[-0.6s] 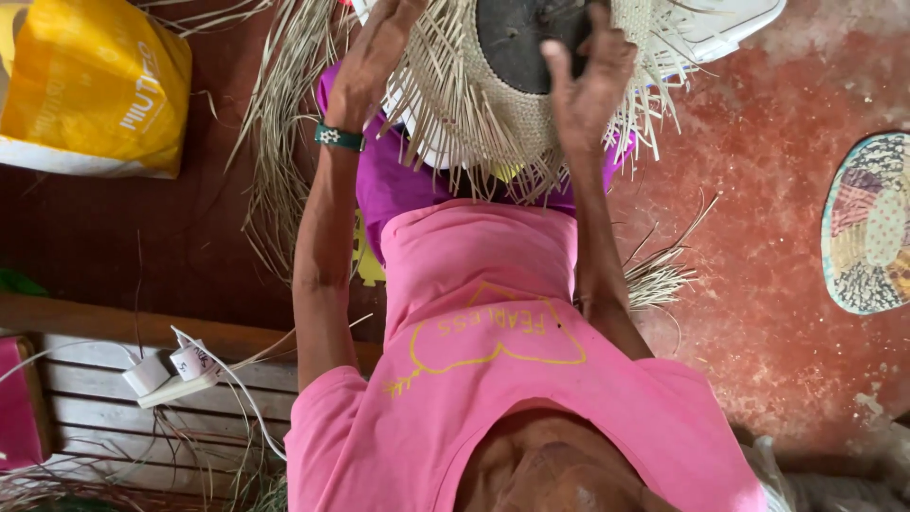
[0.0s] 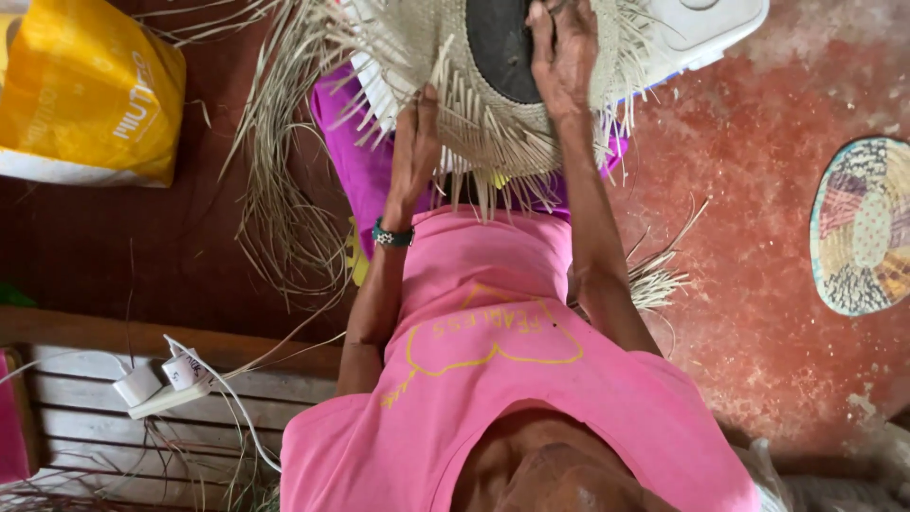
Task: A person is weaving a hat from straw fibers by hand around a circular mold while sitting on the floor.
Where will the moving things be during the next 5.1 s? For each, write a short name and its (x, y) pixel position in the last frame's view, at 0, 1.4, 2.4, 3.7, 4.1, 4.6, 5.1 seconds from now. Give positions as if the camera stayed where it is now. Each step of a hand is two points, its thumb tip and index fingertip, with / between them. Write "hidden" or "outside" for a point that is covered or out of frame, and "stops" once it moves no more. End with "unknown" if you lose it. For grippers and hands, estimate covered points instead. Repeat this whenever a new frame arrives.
woven straw hat on a black circular mold: (520, 40) (514, 47) (522, 40) (520, 9) (527, 21) (536, 27) (525, 38)
left hand: (430, 93)/(433, 114) (400, 78)/(405, 104) (395, 84)/(392, 94) (380, 71)/(383, 76) (392, 77)/(396, 78) (398, 82)/(397, 87) (391, 82)/(393, 105)
right hand: (535, 12)/(532, 19) (531, 21)/(540, 13) (423, 65)/(405, 59) (390, 103)/(373, 97) (404, 89)/(418, 79) (414, 64)/(408, 68) (429, 70)/(387, 56)

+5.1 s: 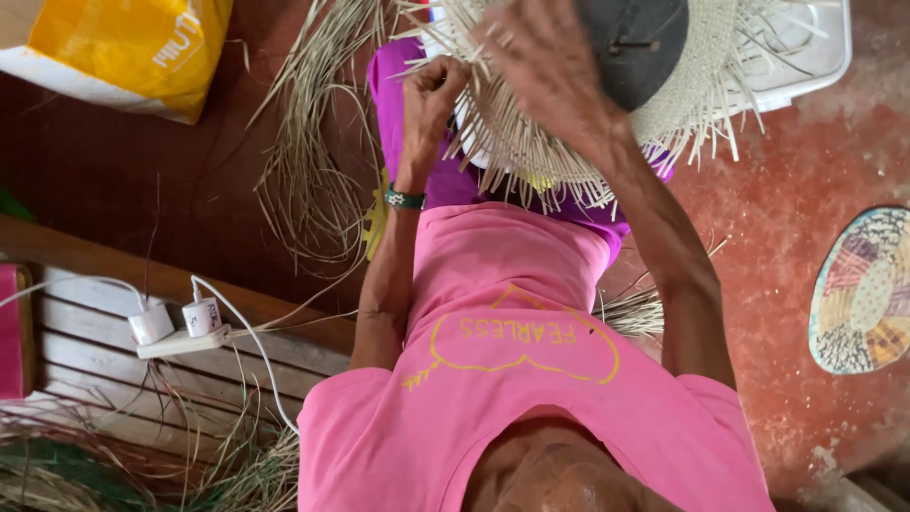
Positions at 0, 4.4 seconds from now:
woven straw hat on a black circular mold: (611, 51) (602, 72)
right hand: (505, 64)/(468, 41) (496, 62)/(487, 75)

